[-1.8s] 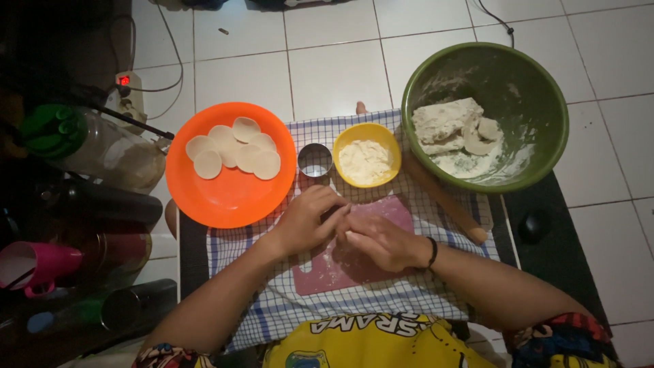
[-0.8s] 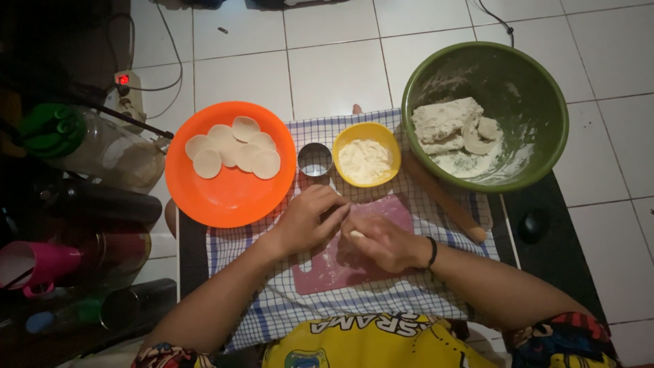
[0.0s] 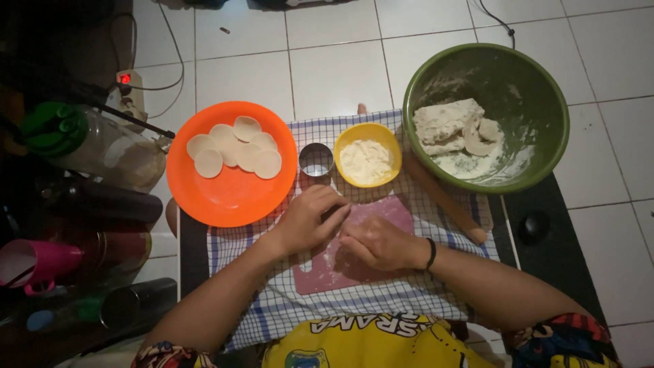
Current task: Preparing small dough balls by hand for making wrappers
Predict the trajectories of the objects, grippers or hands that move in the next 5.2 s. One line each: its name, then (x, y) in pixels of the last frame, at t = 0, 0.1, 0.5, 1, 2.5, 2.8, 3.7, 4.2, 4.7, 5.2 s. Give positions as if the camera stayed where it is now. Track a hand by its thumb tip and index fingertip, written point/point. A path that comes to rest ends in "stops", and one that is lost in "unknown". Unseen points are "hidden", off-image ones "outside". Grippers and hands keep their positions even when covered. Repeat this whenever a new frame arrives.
small piece of white dough: (350, 237) (349, 237) (346, 238) (354, 221) (341, 201) (341, 201) (345, 220) (346, 220) (345, 214) (338, 210)
left hand: (346, 211)/(347, 209) (347, 211)/(346, 208) (347, 211)/(346, 208) (338, 202)/(344, 200) (346, 203)/(347, 195) (349, 206)/(348, 192) (350, 222)/(349, 216) (347, 225)/(339, 224) (345, 213)/(348, 208) (342, 209)/(341, 202)
right hand: (342, 243)/(351, 248) (344, 243)/(348, 248) (339, 248)/(332, 240) (347, 231)/(340, 192) (345, 208)/(341, 191) (346, 206)/(346, 194) (344, 226)/(336, 209) (343, 229)/(337, 209) (338, 231)/(336, 199) (342, 222)/(334, 193)

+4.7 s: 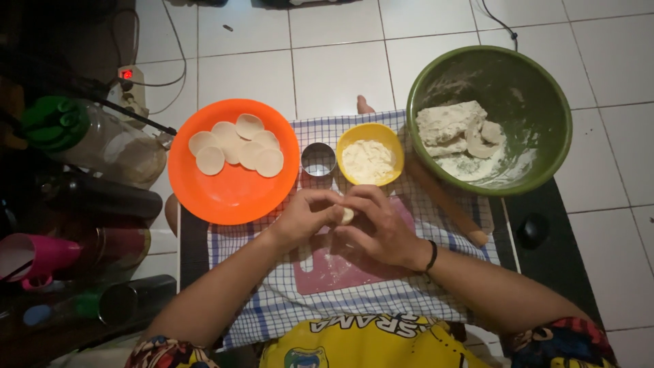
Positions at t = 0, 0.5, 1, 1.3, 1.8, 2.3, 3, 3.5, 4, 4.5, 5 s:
left hand: (347, 214)/(349, 209) (344, 210)/(343, 203) (351, 222)/(347, 207) (355, 224)/(351, 213) (345, 214)/(337, 225) (345, 213)/(347, 207) (349, 231)/(352, 216) (349, 214)/(350, 216) (344, 211)/(346, 211) (345, 213)/(345, 215) (344, 204)/(347, 206)
right hand: (340, 232)/(338, 200) (344, 223)/(337, 194) (348, 220)/(337, 197) (344, 229)/(334, 204) (344, 231)/(339, 207) (339, 230)/(343, 197) (345, 228)/(338, 204) (341, 236)/(338, 210) (342, 223)/(345, 202) (344, 223)/(348, 226) (340, 221)/(352, 230)

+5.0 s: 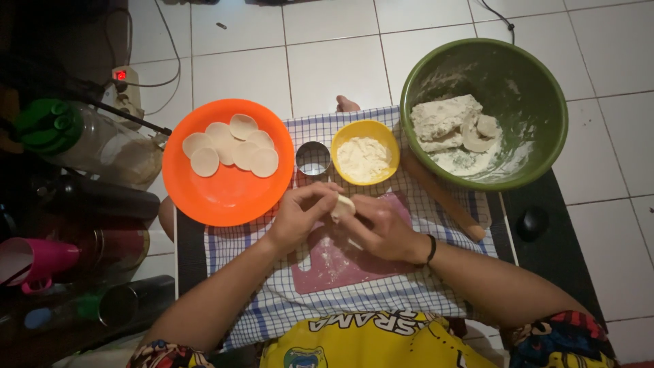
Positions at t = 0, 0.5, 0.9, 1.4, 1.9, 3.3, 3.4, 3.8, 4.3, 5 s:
left hand: (340, 199)/(343, 202) (344, 208)/(343, 207) (342, 197)/(340, 202) (338, 191)/(338, 192) (339, 196)/(340, 193) (339, 187)/(347, 192) (341, 186)/(347, 190) (345, 189)/(349, 193) (346, 189)/(351, 193) (350, 195)/(356, 199)
right hand: (336, 217)/(349, 225) (338, 224)/(351, 229) (339, 216)/(348, 225) (331, 221)/(341, 222) (333, 218)/(343, 225) (339, 205)/(349, 220) (342, 206)/(350, 220) (347, 207)/(355, 222) stops

